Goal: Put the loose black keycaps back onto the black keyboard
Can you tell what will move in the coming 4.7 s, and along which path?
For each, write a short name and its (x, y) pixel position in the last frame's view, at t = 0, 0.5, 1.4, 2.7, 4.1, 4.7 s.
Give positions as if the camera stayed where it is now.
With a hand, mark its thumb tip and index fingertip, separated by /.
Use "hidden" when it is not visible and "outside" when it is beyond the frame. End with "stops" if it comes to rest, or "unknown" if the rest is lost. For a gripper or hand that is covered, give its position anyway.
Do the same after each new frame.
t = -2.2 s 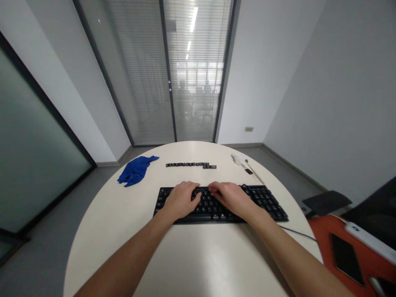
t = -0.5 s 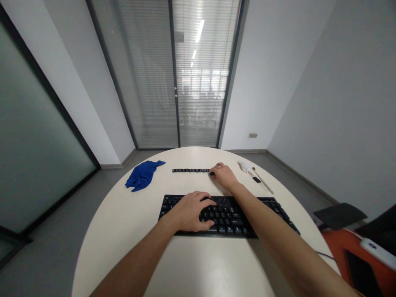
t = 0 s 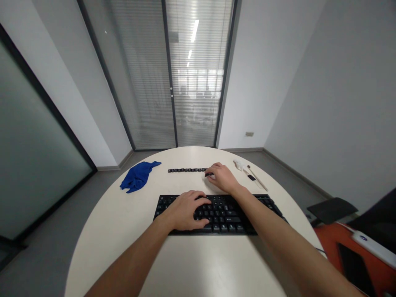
black keyboard: (218, 214) (211, 210) stops
small black keycap: (207, 176) (211, 195) (208, 197) hidden hidden hidden
small black keycap: (211, 174) (211, 174) (211, 174) (211, 174) (215, 194) (212, 195)
left hand: (207, 223)/(213, 204) (198, 218)/(205, 200) (199, 218)/(205, 200) (206, 216)/(209, 201) stops
right hand: (208, 176)/(205, 174) (214, 199)/(210, 196) (213, 198)/(206, 200) (212, 197)/(211, 201) (216, 196)/(212, 195) (214, 197)/(210, 197)

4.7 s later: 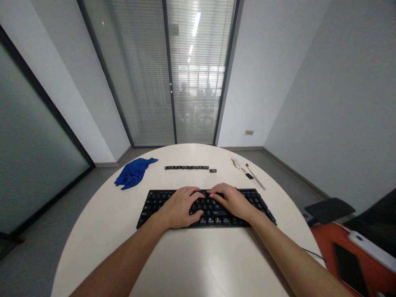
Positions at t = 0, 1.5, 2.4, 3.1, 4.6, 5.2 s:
wide black keycap: (213, 171) (213, 171) (213, 174) (219, 193) (219, 195) hidden
left hand: (200, 213)/(205, 199) (206, 217)/(210, 198) (206, 217)/(210, 198) (206, 217)/(211, 198) (214, 218)/(216, 196) (217, 220)/(215, 196)
right hand: (210, 195)/(206, 195) (213, 199)/(211, 201) (217, 177)/(214, 175) (220, 195)/(216, 194) (228, 197)/(218, 202) (222, 186)/(216, 186)

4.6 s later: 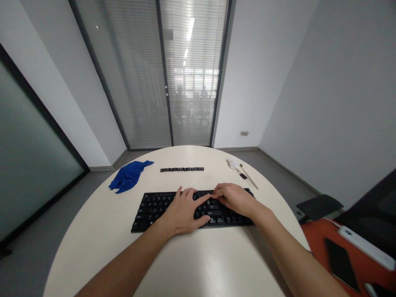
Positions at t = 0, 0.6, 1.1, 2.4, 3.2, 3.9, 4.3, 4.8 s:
small black keycap: (202, 168) (202, 168) (202, 168) (213, 190) hidden hidden hidden hidden
left hand: (208, 218)/(210, 196) (211, 220)/(209, 197) (212, 219)/(205, 193) (211, 219)/(207, 194) (211, 219)/(207, 194) (199, 174)/(200, 169) (200, 168)/(201, 170) (205, 173)/(207, 170)
right hand: (222, 197)/(213, 202) (216, 186)/(210, 187) (204, 171)/(203, 165) (213, 190)/(211, 190) (213, 212)/(211, 188) (209, 218)/(210, 190) (206, 228)/(209, 190) (209, 232)/(211, 191)

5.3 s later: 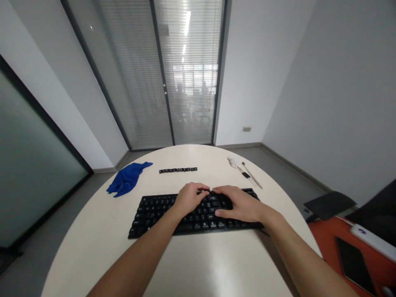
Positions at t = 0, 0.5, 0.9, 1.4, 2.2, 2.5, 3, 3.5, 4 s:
small black keycap: (196, 169) (196, 169) (196, 169) (196, 169) (196, 169) (197, 173) (199, 179) (203, 191) (203, 192)
left hand: (208, 193)/(210, 190) (207, 192)/(210, 191) (207, 193)/(212, 194) (209, 197)/(210, 200) (195, 176)/(197, 171) (196, 171)/(198, 170) (197, 179)/(199, 180) (201, 193)/(205, 189) (202, 193)/(206, 190)
right hand: (216, 214)/(212, 192) (216, 212)/(212, 192) (216, 212)/(211, 192) (216, 212)/(212, 193) (214, 205)/(209, 193) stops

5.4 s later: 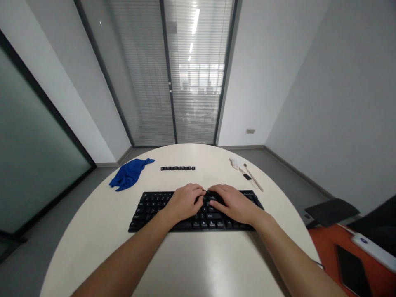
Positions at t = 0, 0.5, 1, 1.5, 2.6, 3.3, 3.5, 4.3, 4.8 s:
small black keycap: (163, 168) (163, 168) (163, 168) (163, 168) (159, 170) (145, 192) stops
left hand: (203, 197)/(207, 197) (202, 197)/(207, 196) (201, 197)/(207, 195) (201, 198)/(205, 194) (160, 172)/(161, 173) (145, 192)/(147, 189) (143, 192)/(146, 190) (144, 193)/(149, 192) (145, 193)/(148, 195)
right hand: (210, 203)/(207, 192) (207, 205)/(202, 192) (204, 210)/(201, 191) (203, 210)/(200, 191) (203, 210)/(201, 190) (201, 219)/(196, 196) stops

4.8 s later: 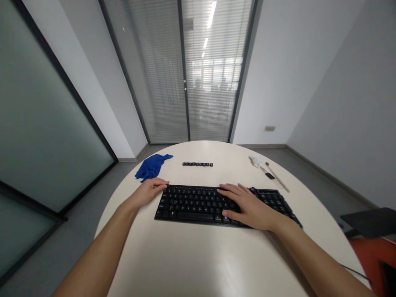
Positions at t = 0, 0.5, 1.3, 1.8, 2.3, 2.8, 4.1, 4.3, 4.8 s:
small black keycap: (184, 164) (184, 164) (184, 164) (184, 164) (184, 164) (183, 163) (176, 184) stops
left hand: (168, 186)/(169, 187) (168, 185)/(170, 183) (168, 186)/(170, 186) (170, 187)/(169, 186) (172, 171)/(171, 173) (185, 166)/(186, 161) (175, 184)/(176, 183) stops

